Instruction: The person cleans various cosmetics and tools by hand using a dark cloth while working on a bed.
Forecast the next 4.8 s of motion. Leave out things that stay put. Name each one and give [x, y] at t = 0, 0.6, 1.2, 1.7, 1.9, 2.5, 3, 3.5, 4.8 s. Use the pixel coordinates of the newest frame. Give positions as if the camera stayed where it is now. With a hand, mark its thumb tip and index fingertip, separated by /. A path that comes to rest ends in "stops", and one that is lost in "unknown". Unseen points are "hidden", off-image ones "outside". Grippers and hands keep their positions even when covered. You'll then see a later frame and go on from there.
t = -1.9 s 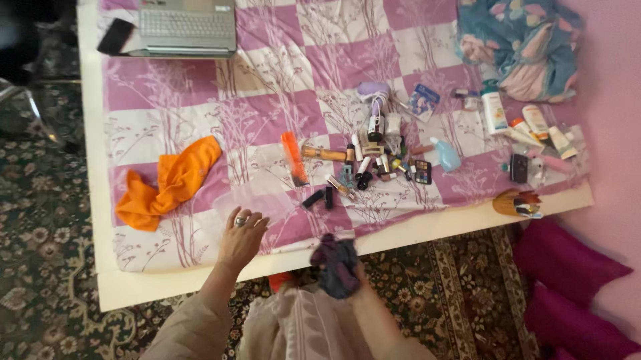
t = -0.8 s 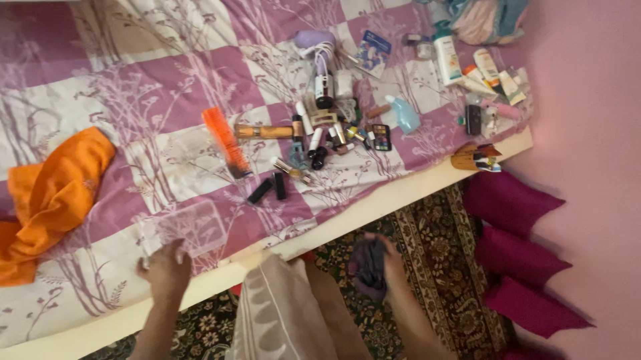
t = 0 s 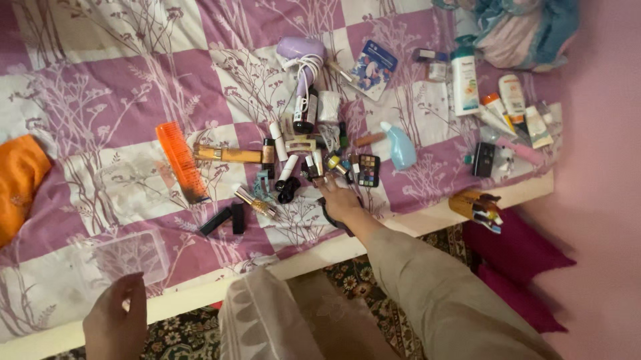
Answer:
dark cloth: [333, 214] [335, 212] outside hidden hidden hidden hidden hidden outside
pink-brown nail polish with white cap: hidden [320, 171] outside outside outside outside outside hidden hidden
left hand: [141, 283]/[137, 274] [181, 270]/[183, 258] outside outside unknown
right hand: [330, 201]/[321, 181] [331, 195]/[325, 187] outside unknown

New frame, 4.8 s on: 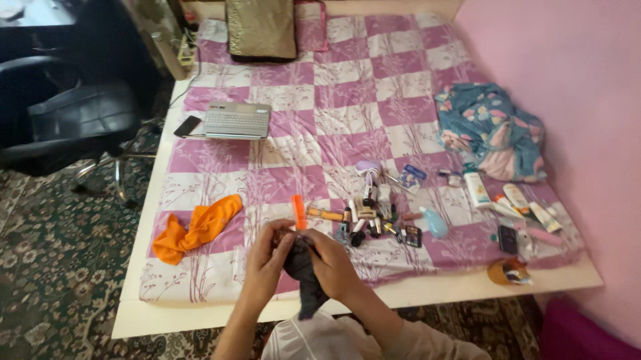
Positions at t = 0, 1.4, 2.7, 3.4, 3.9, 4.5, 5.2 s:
dark cloth: [303, 272] [301, 277] [308, 272] [315, 260] [297, 281] [280, 252] [286, 268]
left hand: [291, 236]/[292, 226] [285, 257]/[288, 241] [298, 257]/[300, 236] [282, 241]/[281, 246] [285, 252]/[269, 261] [263, 238]/[260, 254] [271, 250]/[267, 265]
right hand: [308, 248]/[302, 232] [296, 256]/[291, 239] [310, 244]/[310, 224] [338, 228]/[322, 224] [292, 232]/[286, 239] [285, 231]/[280, 232] [290, 241]/[286, 247]

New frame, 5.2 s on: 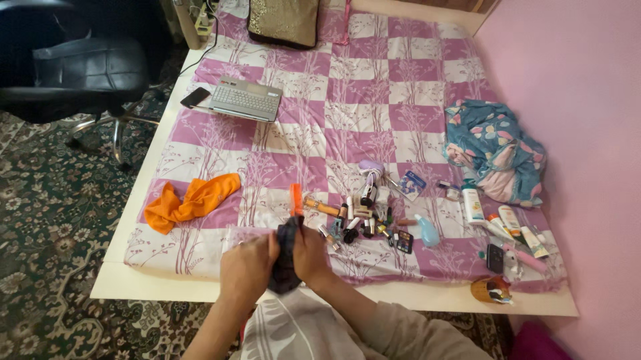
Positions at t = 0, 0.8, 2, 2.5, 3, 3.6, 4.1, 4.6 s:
dark cloth: [285, 256] [346, 306] [334, 315] [362, 268] [355, 266] [359, 268] [297, 255] [246, 248]
pink-brown nail polish with white cap: hidden [231, 250] [235, 264] [234, 248] stops
cream nail polish with gold cap: [373, 225] [373, 225] [373, 225] [373, 225] [369, 237] [365, 236] [280, 203] [242, 219]
left hand: [275, 236]/[268, 251] [227, 254]/[234, 257] [238, 275]/[229, 270] [240, 263]/[238, 268] [253, 259]/[252, 261] [272, 248]/[274, 248] [281, 196]/[288, 185] [225, 206]/[240, 183]
right hand: [292, 230]/[287, 236] [374, 288]/[360, 292] [346, 295]/[340, 294] [361, 250]/[363, 242] [364, 251]/[375, 249] [361, 253]/[366, 255] [299, 238]/[299, 216] [251, 261]/[236, 236]

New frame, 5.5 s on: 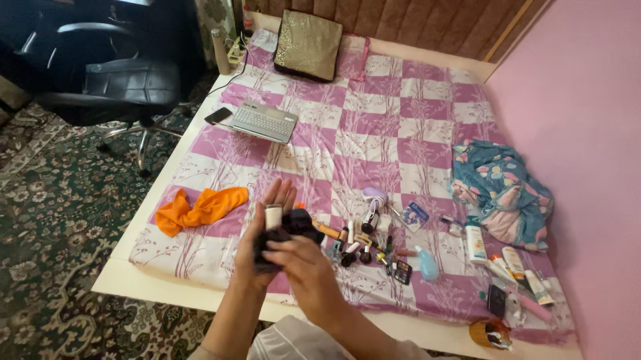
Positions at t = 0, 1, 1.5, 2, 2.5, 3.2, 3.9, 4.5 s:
dark cloth: [285, 238] [297, 303] [296, 300] [297, 266] [297, 273] [331, 244] [285, 274] [289, 261]
cream nail polish with gold cap: [273, 217] [297, 239] [293, 238] [288, 236] [291, 237] [295, 239] hidden hidden
left hand: [256, 204]/[279, 182] [279, 223]/[314, 215] [277, 221]/[309, 217] [300, 250]/[303, 217] [276, 269]/[284, 232] [292, 264]/[291, 229] [279, 271]/[278, 246] [287, 262]/[293, 228]
right hand: [289, 273]/[273, 255] [306, 248]/[286, 221] [304, 245]/[287, 219] [285, 249]/[301, 227] [285, 253]/[297, 230] [342, 225]/[345, 214] [291, 278]/[296, 271] [292, 261]/[296, 251]

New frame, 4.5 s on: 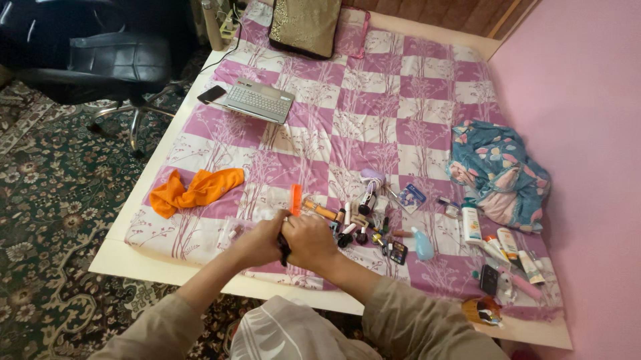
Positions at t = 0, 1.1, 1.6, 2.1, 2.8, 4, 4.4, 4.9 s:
dark cloth: [284, 246] [290, 207] [244, 214] [234, 216] [217, 255] [216, 247] [219, 239] [219, 246]
cream nail polish with gold cap: hidden [262, 225] [258, 242] [252, 243] [232, 219] [229, 215] [237, 215] [229, 214]
left hand: [283, 246]/[289, 213] [253, 202]/[269, 186] [245, 212]/[258, 191] [235, 202]/[257, 181] [214, 204]/[237, 181] [188, 206]/[237, 179] [200, 209]/[247, 190] [213, 206]/[234, 192]
right hand: [288, 245]/[292, 235] [283, 209]/[309, 189] [254, 218]/[258, 202] [239, 225]/[244, 214] [226, 262]/[228, 250] [223, 255]/[225, 243] [227, 247]/[230, 236] [223, 256]/[227, 241]

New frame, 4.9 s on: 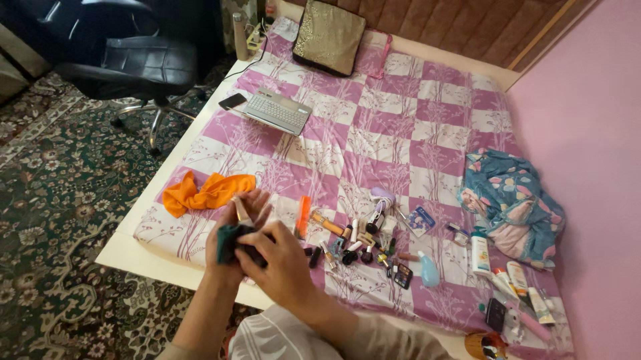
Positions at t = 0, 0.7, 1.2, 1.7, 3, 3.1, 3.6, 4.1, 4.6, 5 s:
dark cloth: [233, 244] [289, 246] [274, 284] [252, 276] [309, 291] [336, 299] [367, 286] [365, 283] [357, 269] [328, 264]
cream nail polish with gold cap: [243, 214] [270, 221] [244, 238] [261, 251] [266, 257] [266, 257] [266, 257] [266, 257] [266, 257] hidden
dark maroon nail polish with white cap: [367, 256] [367, 256] [367, 256] [367, 256] [367, 256] [367, 256] [367, 256] [381, 260] [365, 233] [300, 217]
left hand: [229, 204]/[251, 193] [276, 226]/[276, 213] [236, 225]/[247, 220] [224, 241]/[220, 235] [169, 275]/[177, 274] [190, 264]/[198, 262] [280, 259]/[283, 257] [301, 258]/[303, 256] [340, 242]/[337, 232] [291, 214]/[298, 204]
right hand: [237, 254]/[242, 239] [295, 223]/[288, 218] [266, 253]/[266, 246] [260, 257]/[263, 261] [323, 278]/[333, 275] [354, 282]/[360, 281] [377, 269]/[379, 262] [373, 269]/[375, 268] [361, 251]/[363, 244] [340, 228]/[337, 233]

